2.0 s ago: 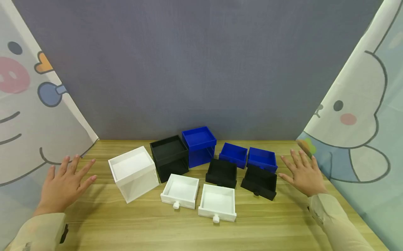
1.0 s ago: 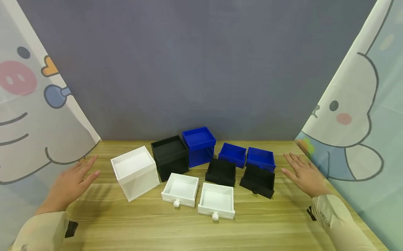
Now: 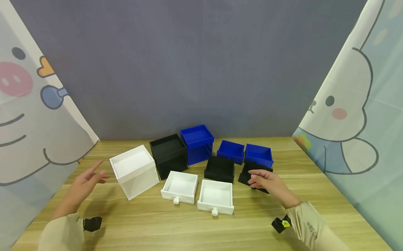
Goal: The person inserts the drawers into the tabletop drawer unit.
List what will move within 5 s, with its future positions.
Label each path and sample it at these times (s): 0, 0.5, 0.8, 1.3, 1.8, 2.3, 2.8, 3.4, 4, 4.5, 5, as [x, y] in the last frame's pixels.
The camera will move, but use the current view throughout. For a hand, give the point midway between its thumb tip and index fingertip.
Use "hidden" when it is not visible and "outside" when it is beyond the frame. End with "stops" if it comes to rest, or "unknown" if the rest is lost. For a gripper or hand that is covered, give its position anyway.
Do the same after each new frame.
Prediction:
white drawer with knob: [179, 187] [179, 187] [179, 187] [179, 187] [179, 187] [180, 184] [176, 186] [162, 192] [150, 193] stops
left hand: [96, 168] [105, 166] [108, 165] stops
right hand: [252, 176] [217, 197] [193, 211] [175, 210] [170, 205] [172, 204] [172, 204] [163, 208] [152, 210] [149, 209] [147, 211]

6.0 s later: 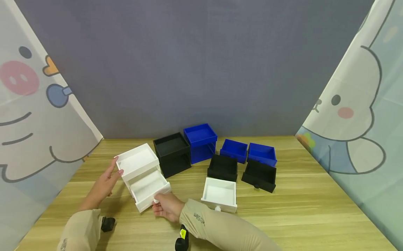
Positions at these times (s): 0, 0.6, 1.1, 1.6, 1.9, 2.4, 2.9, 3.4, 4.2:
white drawer with knob: [150, 190] [149, 188] [149, 188] [147, 185] [146, 185] [144, 182] stops
right hand: [149, 206] [149, 203] [151, 202] [148, 199] [148, 197] [147, 194] [146, 192] [145, 190] [145, 189]

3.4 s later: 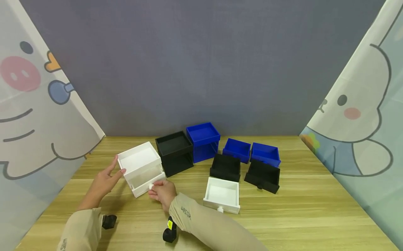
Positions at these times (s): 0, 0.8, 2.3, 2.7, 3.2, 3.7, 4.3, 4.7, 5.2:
white drawer with knob: [222, 195] [222, 195] [222, 195] [222, 195] [223, 192] [223, 192] [223, 191] [216, 194] [193, 196]
right hand: [147, 190] [146, 188] [207, 219] [219, 220] [226, 215] [223, 215] [220, 214] [216, 217] [197, 216]

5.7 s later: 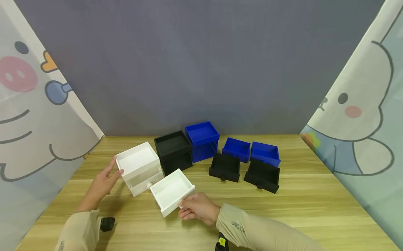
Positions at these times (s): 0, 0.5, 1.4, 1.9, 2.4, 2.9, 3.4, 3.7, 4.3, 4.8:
white drawer with knob: [173, 192] [158, 189] [154, 189] [152, 188] [150, 187] [149, 185] [149, 184] [147, 182] stops
right hand: [175, 212] [162, 208] [155, 208] [152, 208] [151, 207] [148, 206] [146, 202] [144, 202] [143, 197] [146, 195]

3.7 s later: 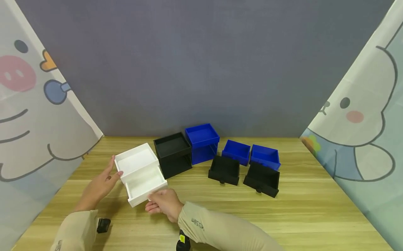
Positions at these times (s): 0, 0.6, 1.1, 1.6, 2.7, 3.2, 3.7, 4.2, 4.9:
right hand: [142, 204] [141, 199] [144, 198] [145, 194] [143, 190] [142, 188] [141, 184] stops

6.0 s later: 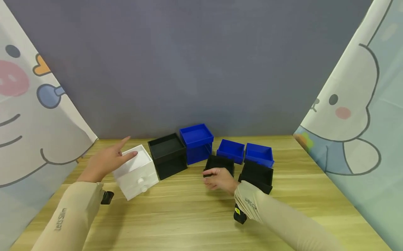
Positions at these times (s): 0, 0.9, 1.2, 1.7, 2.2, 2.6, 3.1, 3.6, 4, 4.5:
black drawer with knob: [219, 165] [219, 165] [219, 165] [218, 167] [219, 168] [219, 170] [215, 169] [200, 173] [187, 175] [180, 175]
left hand: [129, 147] [147, 147] [148, 150] [149, 151] stops
right hand: [202, 180] [220, 182] [218, 183] [214, 184] [215, 184] [218, 185] [215, 184] [202, 187] [190, 189] [181, 189]

